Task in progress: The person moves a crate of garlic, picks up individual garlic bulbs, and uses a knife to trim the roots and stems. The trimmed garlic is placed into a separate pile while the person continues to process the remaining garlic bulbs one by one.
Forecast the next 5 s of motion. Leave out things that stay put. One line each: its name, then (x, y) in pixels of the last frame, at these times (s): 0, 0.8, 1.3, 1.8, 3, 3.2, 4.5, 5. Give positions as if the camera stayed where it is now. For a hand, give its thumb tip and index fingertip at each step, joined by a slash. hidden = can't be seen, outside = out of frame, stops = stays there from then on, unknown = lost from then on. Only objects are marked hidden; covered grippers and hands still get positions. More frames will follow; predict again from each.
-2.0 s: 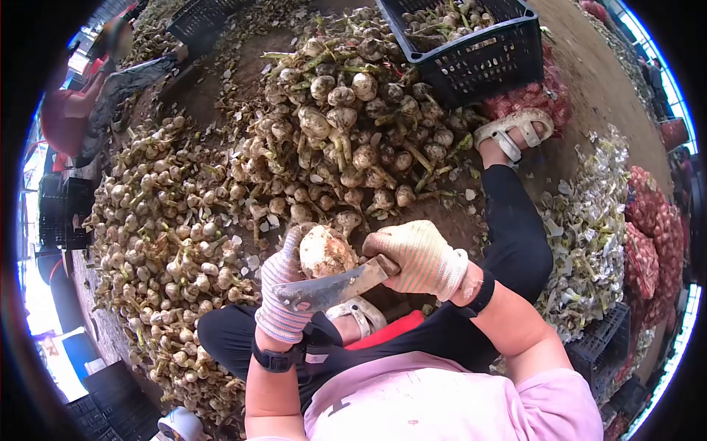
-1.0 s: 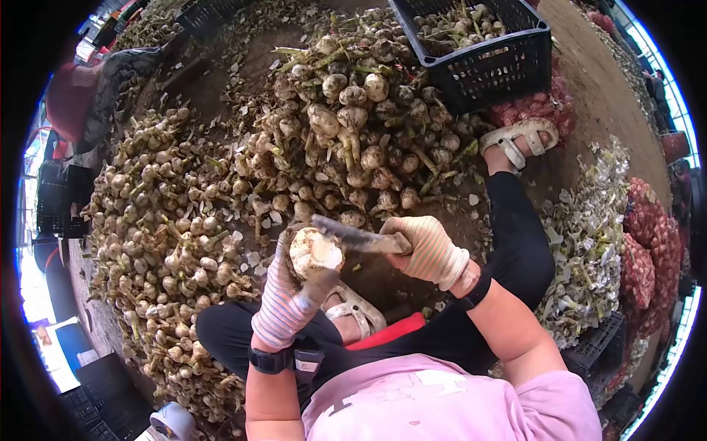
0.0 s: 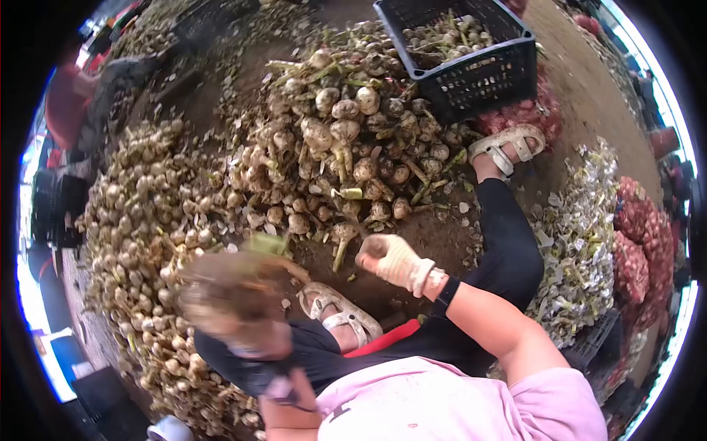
knife with wooden handle: (381, 211) (369, 213) (346, 292) (376, 211) (380, 198) (376, 200) (396, 214) (381, 220)
garlic bulb: (345, 232) (347, 216) (350, 256) (378, 339) hidden hidden hidden hidden
garlic bulb: hidden (299, 223) (299, 223) (299, 223) (299, 223) (300, 221) (312, 280) (297, 270)
left hand: (179, 303)/(181, 282) (357, 239)/(347, 216) (373, 289)/(353, 250) (377, 346)/(380, 314) (240, 230)/(232, 219) (303, 232)/(279, 215) (312, 295)/(313, 259) (262, 270)/(292, 239)
right hand: (360, 257)/(360, 255) (384, 236)/(390, 233) (383, 279)/(375, 264) (400, 229)/(402, 223) (365, 250)/(367, 252) (364, 245)/(366, 246) (390, 234)/(395, 234) (373, 262)/(370, 256)

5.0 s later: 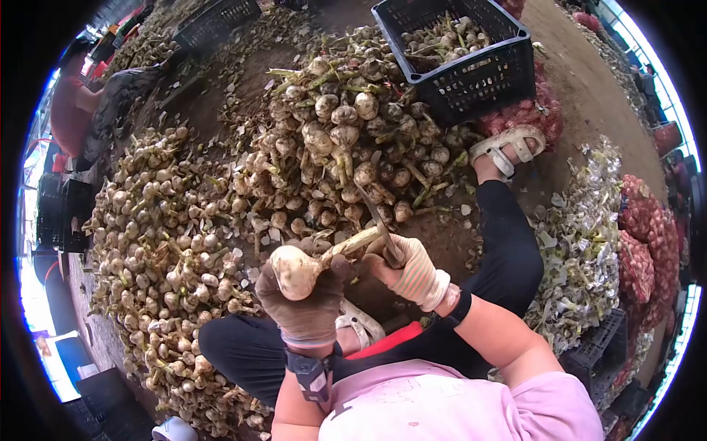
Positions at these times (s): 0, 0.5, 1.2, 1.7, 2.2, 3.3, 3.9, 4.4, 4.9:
knife with wooden handle: (378, 223) (390, 197) (345, 226) (335, 294) (364, 305) (391, 191) (359, 217) (340, 292) (362, 232)
garlic bulb: (294, 271) (116, 319) hidden hidden hidden hidden hidden hidden hidden
garlic bulb: hidden (249, 226) (273, 221) (334, 267) (346, 295) hidden hidden hidden hidden
garlic bulb: hidden hidden hidden (286, 220) (286, 220) (286, 220) (301, 211) (336, 263) (343, 328)
left hand: (261, 272)/(290, 242) (118, 354)/(110, 298) (279, 236)/(276, 219) (358, 296)/(343, 258) (372, 324)/(359, 293) (217, 236)/(216, 235) (310, 220)/(297, 199) (364, 292)/(335, 242) (356, 346)/(362, 304)
right hand: (370, 264)/(368, 258) (375, 246)/(376, 246) (356, 251)/(359, 249) (375, 287)/(366, 272) (381, 276)/(378, 269) (375, 241)/(378, 246) (374, 249)/(377, 241) (381, 277)/(374, 261) (397, 239)/(396, 230)

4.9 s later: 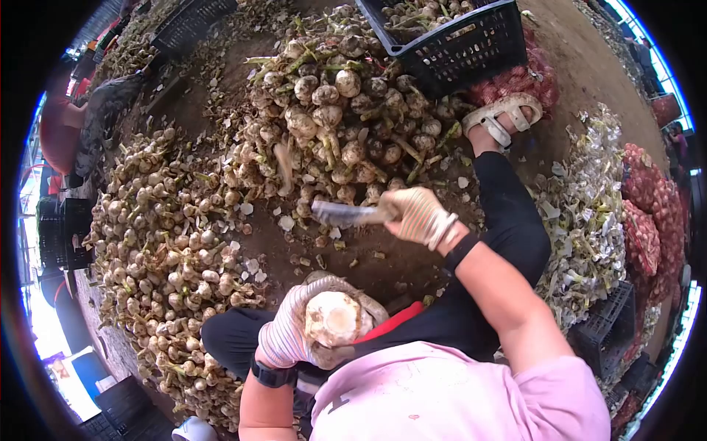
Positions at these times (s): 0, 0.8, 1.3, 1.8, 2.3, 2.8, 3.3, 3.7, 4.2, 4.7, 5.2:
knife with wooden handle: (351, 214) (369, 201) (385, 168) (356, 194) (332, 281) (365, 269) (341, 261) (341, 285) (381, 180) (362, 242) (385, 164)
garlic bulb: (334, 318) (158, 306) hidden hidden hidden hidden hidden hidden hidden hidden hidden
garlic bulb: hidden hidden hidden (293, 218) (339, 253) (332, 284) (341, 243) (340, 258) (305, 269) (300, 274) hidden
left hand: (347, 336)/(350, 292) (149, 317)/(147, 277) (312, 213)/(297, 204) (320, 228)/(289, 187) (364, 259)/(337, 229) (356, 283)/(330, 259) (353, 268)/(327, 231) (355, 281)/(340, 238) (323, 293)/(292, 248) (246, 253)/(273, 240) (263, 213)/(263, 210)
right hand: (388, 218)/(386, 209) (365, 239)/(365, 240) (368, 215)/(367, 215) (374, 224)/(373, 220) (379, 258)/(369, 243) (389, 239)/(380, 234) (379, 247)/(373, 232) (378, 260)/(366, 247) (384, 213)/(388, 207) (345, 256)/(345, 252) (366, 223)/(368, 226)

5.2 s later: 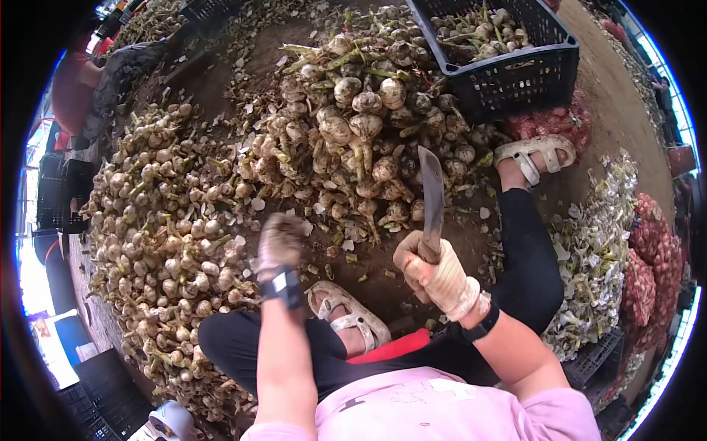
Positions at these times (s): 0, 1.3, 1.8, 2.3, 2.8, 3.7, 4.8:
knife with wooden handle: (432, 201) (383, 241) (394, 232) (381, 274) (376, 256) (387, 264) (371, 339)
garlic bulb: hidden (343, 282) (302, 299) (292, 310) (337, 323) (289, 294) (361, 325)
left hand: (279, 218)/(279, 213) (333, 262)/(338, 247) (288, 282)/(297, 269) (281, 301)/(275, 276) (346, 359)/(324, 282) (322, 312)/(296, 266) (384, 350)/(370, 316)
right hand: (402, 261)/(403, 264) (391, 273)/(393, 269) (393, 286)/(392, 283) (381, 307)/(381, 304) (384, 301)/(385, 299) (389, 291)/(390, 287) (396, 296)/(389, 291)

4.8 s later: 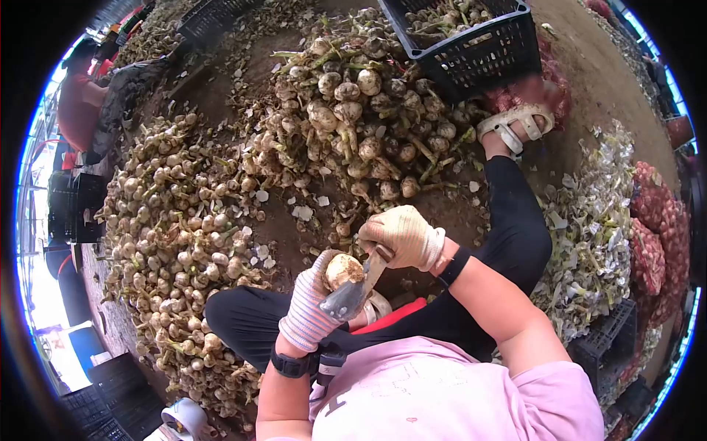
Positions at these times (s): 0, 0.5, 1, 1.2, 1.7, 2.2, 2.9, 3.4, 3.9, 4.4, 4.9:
knife with wooden handle: (357, 290) (415, 142) (398, 149) (368, 185) (334, 272) (376, 187) (385, 175) (389, 164) (345, 237) (353, 215) (343, 249)
garlic bulb: hidden hidden (366, 191) (344, 198) (336, 239) (322, 265) (140, 291) hidden hidden hidden hidden
left hand: (367, 296)/(351, 263) (175, 261)/(186, 247) (362, 204)/(366, 200) (355, 214)/(356, 199) (361, 267)/(337, 220) (339, 289)/(332, 242) (137, 287)/(135, 260) (353, 227)/(344, 213) (342, 240)/(346, 231) (314, 237)/(299, 212) (350, 257)/(345, 231)
right hand: (379, 249)/(369, 242) (401, 193)/(403, 193) (404, 184)/(406, 181) (401, 206)/(404, 198) (379, 260)/(370, 239) (390, 207)/(390, 204) (374, 229)/(374, 233) (377, 210)/(378, 210) (373, 244)/(372, 230) (371, 247)/(376, 245) (383, 253)/(381, 235)

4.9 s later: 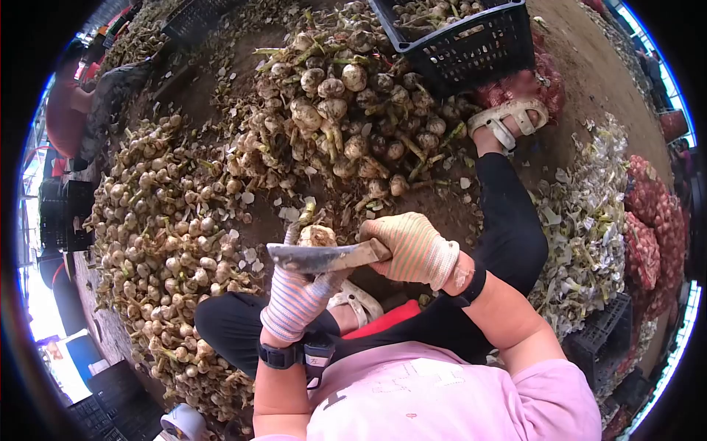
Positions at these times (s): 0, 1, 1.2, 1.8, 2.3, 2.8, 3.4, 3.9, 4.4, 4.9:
knife with wooden handle: (328, 257) (378, 176) (435, 129) (406, 145) (332, 277) (371, 176) (354, 239) (416, 147) (407, 182) (335, 278)
garlic bulb: (317, 238) (139, 313) hidden hidden hidden hidden hidden hidden hidden hidden
garlic bulb: hidden hidden hidden (320, 148) (331, 244) (332, 289) (242, 302) hidden hidden hidden
garlic bulb: hidden hidden hidden hidden hidden hidden hidden hidden (317, 184) (332, 250)
left hand: (335, 266)/(329, 239) (138, 306)/(148, 294) (226, 192)/(218, 179) (336, 163)/(308, 133) (364, 275)/(332, 223) (354, 316)/(337, 254) (205, 293)/(217, 274) (324, 168)/(324, 170) (323, 189)/(334, 176) (362, 286)/(336, 236)
right hand: (370, 260)/(367, 241) (374, 210)/(378, 212) (395, 188)/(396, 193) (395, 194)/(399, 196) (375, 262)/(368, 245) (387, 200)/(392, 195) (345, 248)/(348, 246) (379, 205)/(380, 208) (388, 202)/(392, 199) (373, 273)/(369, 252)

